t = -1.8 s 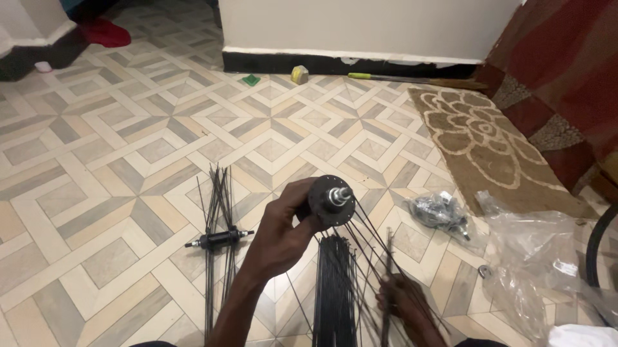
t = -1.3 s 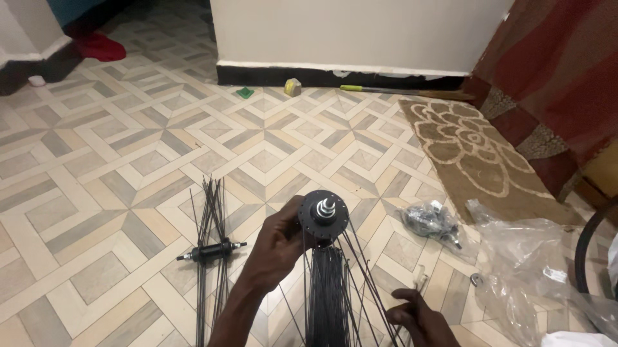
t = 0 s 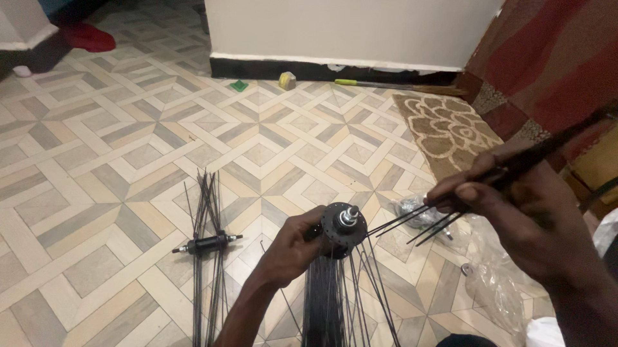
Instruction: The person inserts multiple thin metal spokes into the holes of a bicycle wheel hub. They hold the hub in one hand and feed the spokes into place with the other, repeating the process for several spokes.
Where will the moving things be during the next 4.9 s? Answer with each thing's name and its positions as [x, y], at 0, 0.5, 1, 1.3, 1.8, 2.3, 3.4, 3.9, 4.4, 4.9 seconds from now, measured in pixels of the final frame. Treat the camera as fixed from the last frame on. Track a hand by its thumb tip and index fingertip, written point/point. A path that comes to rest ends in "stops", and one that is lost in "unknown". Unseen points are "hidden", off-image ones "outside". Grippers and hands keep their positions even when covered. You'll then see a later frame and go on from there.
black bicycle wheel hub: [342, 228] [349, 236] [344, 232] [344, 232] [344, 233] [340, 229] [346, 231] [352, 237] [345, 225] [348, 226]
bunch of thin black spokes: [492, 179] [445, 190] [459, 189] [466, 194] [415, 228] [502, 193] [483, 202] [445, 201] [505, 214] [462, 230]
left hand: [340, 238]/[352, 225] [346, 245]/[361, 234] [342, 245]/[354, 227] [343, 243]/[354, 224] [345, 246]/[353, 226] [344, 239]/[346, 224] [340, 242]/[349, 228] [339, 250]/[352, 229] [342, 241]/[343, 214] [344, 241]/[345, 215]
right hand: [470, 187]/[470, 173] [426, 197]/[415, 192] [429, 200]/[426, 188] [435, 199]/[431, 190] [411, 239]/[407, 232] [497, 191]/[499, 175] [466, 204]/[468, 193] [434, 222]/[429, 216] [511, 174]/[487, 179] [440, 231]/[444, 223]

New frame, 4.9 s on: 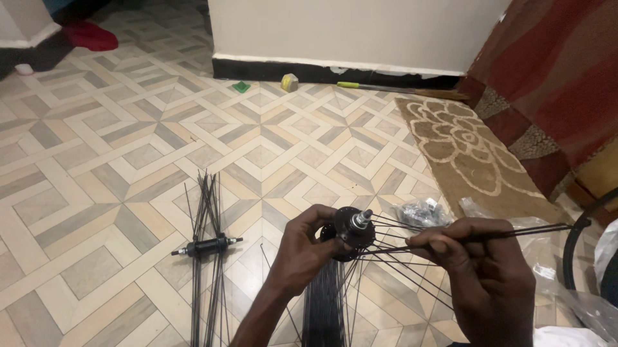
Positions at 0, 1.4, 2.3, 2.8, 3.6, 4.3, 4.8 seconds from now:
black bicycle wheel hub: [351, 231] [347, 229] [330, 217] [332, 222] [345, 231] [351, 239] [351, 238]
few thin black spokes: hidden hidden [371, 303] [464, 277] [483, 230] [468, 233] [464, 236]
left hand: [346, 247]/[348, 220] [345, 242]/[344, 220] [323, 225]/[308, 213] [326, 229]/[310, 218] [338, 234]/[323, 221] [345, 242]/[328, 227] [343, 241]/[326, 225]
right hand: [446, 239]/[450, 231] [387, 263]/[403, 247] [374, 309]/[367, 301] [448, 272]/[447, 266] [449, 239]/[455, 226] [430, 248]/[436, 236] [420, 253]/[426, 243]

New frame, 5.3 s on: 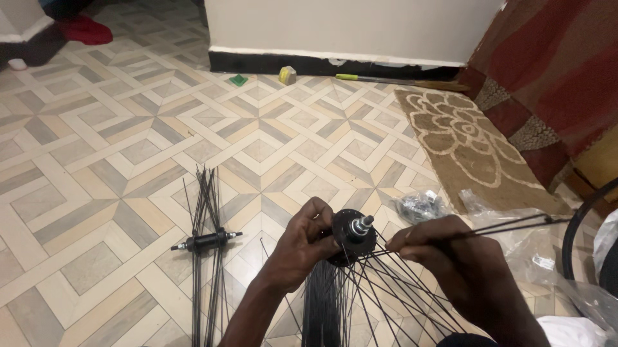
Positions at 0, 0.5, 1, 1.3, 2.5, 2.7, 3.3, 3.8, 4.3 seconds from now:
black bicycle wheel hub: [351, 235] [350, 237] [351, 239] [348, 235] [311, 202] [316, 205] [346, 223] [350, 226] [353, 230]
single thin black spoke: hidden hidden hidden hidden hidden [499, 287] [470, 196] [471, 195] hidden
left hand: [343, 237]/[326, 224] [342, 240]/[325, 224] [345, 240]/[328, 227] [340, 238]/[322, 223] [312, 212]/[291, 199] [318, 215]/[296, 202] [346, 233]/[325, 215] [349, 236]/[329, 219] [347, 239]/[331, 223]
right hand: [412, 253]/[414, 242] [412, 259]/[408, 250] [406, 261]/[406, 250] [395, 270]/[397, 221] [375, 311]/[376, 301] [454, 274]/[464, 269] [436, 205]/[451, 189] [424, 209]/[440, 195] [434, 214]/[416, 202]

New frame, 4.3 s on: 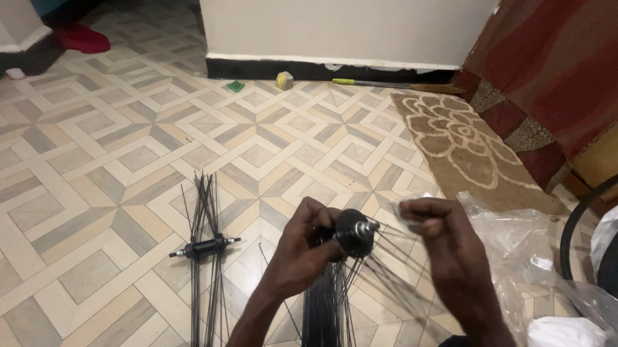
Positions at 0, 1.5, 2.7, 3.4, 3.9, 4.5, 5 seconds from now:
black bicycle wheel hub: [350, 234] [457, 284] [339, 265] [322, 252] [324, 260] [324, 266] [337, 274]
bunch of thin black spokes: hidden hidden hidden [385, 298] [416, 268] [475, 220] [421, 218]
left hand: [343, 243]/[327, 227] [399, 260]/[410, 251] [309, 211]/[317, 222] [295, 206]/[302, 213] [299, 204]/[303, 211] [303, 203]/[307, 211] [318, 209]/[320, 214]
right hand: [428, 217]/[411, 205] [455, 200]/[440, 195] [332, 295]/[335, 284] [376, 296]/[377, 288] [410, 260]/[403, 252] [451, 227]/[447, 217] [418, 237]/[416, 232]

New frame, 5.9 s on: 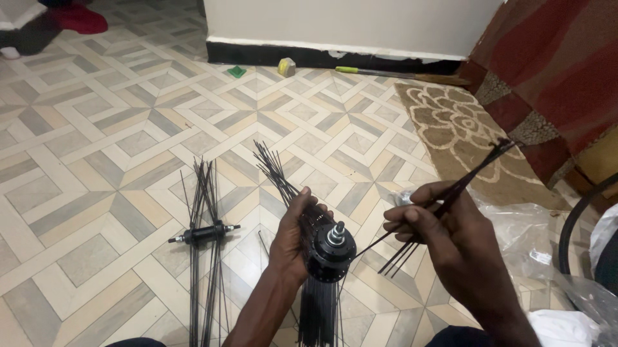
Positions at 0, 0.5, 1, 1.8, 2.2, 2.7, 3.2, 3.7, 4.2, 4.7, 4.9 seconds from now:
black bicycle wheel hub: [331, 252] [332, 251] [339, 241] [340, 239] [337, 238] [339, 243] [341, 246] [347, 250] [342, 249] [346, 250] [341, 241]
bunch of thin black spokes: [444, 204] [446, 209] [455, 216] [433, 260] [491, 225] [492, 212] [488, 202] [459, 195] [470, 199] [418, 237] [468, 213]
right hand: [417, 207]/[414, 201] [415, 214]/[415, 208] [422, 219]/[419, 214] [404, 260]/[409, 254] [479, 225]/[473, 209] [478, 206]/[481, 196] [462, 209]/[466, 196] [435, 214]/[430, 200] [443, 208]/[436, 200] [413, 245]/[405, 235] [444, 224]/[434, 218]

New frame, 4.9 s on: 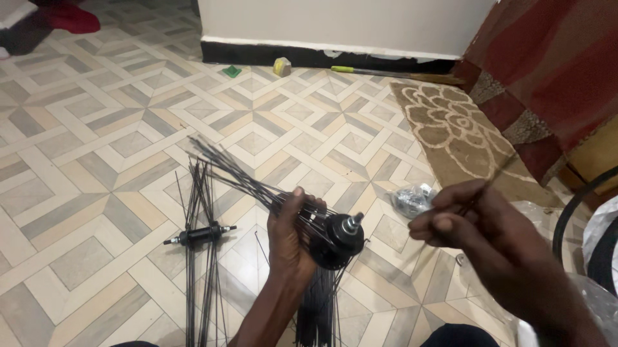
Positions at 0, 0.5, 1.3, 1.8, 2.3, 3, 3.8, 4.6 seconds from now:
black bicycle wheel hub: [338, 241] [338, 235] [341, 238] [333, 236] [324, 231] [327, 236] [340, 239] [339, 232]
bunch of thin black spokes: [464, 212] [454, 219] [429, 226] hidden hidden hidden hidden hidden
pair of thin black spokes: hidden hidden hidden hidden [353, 296] [460, 243] [466, 223] hidden
left hand: [298, 193]/[301, 196] [293, 193]/[295, 193] [298, 194]/[299, 197] [291, 190]/[292, 194] [277, 184]/[280, 189] [288, 193]/[290, 195] [304, 199]/[303, 198] [299, 182]/[296, 186]
right hand: [441, 223]/[430, 217] [427, 223]/[427, 215] [388, 242]/[390, 226] [334, 288]/[349, 281] [349, 286]/[358, 277] [448, 244]/[448, 231] [449, 215]/[452, 208] [350, 274]/[350, 268]

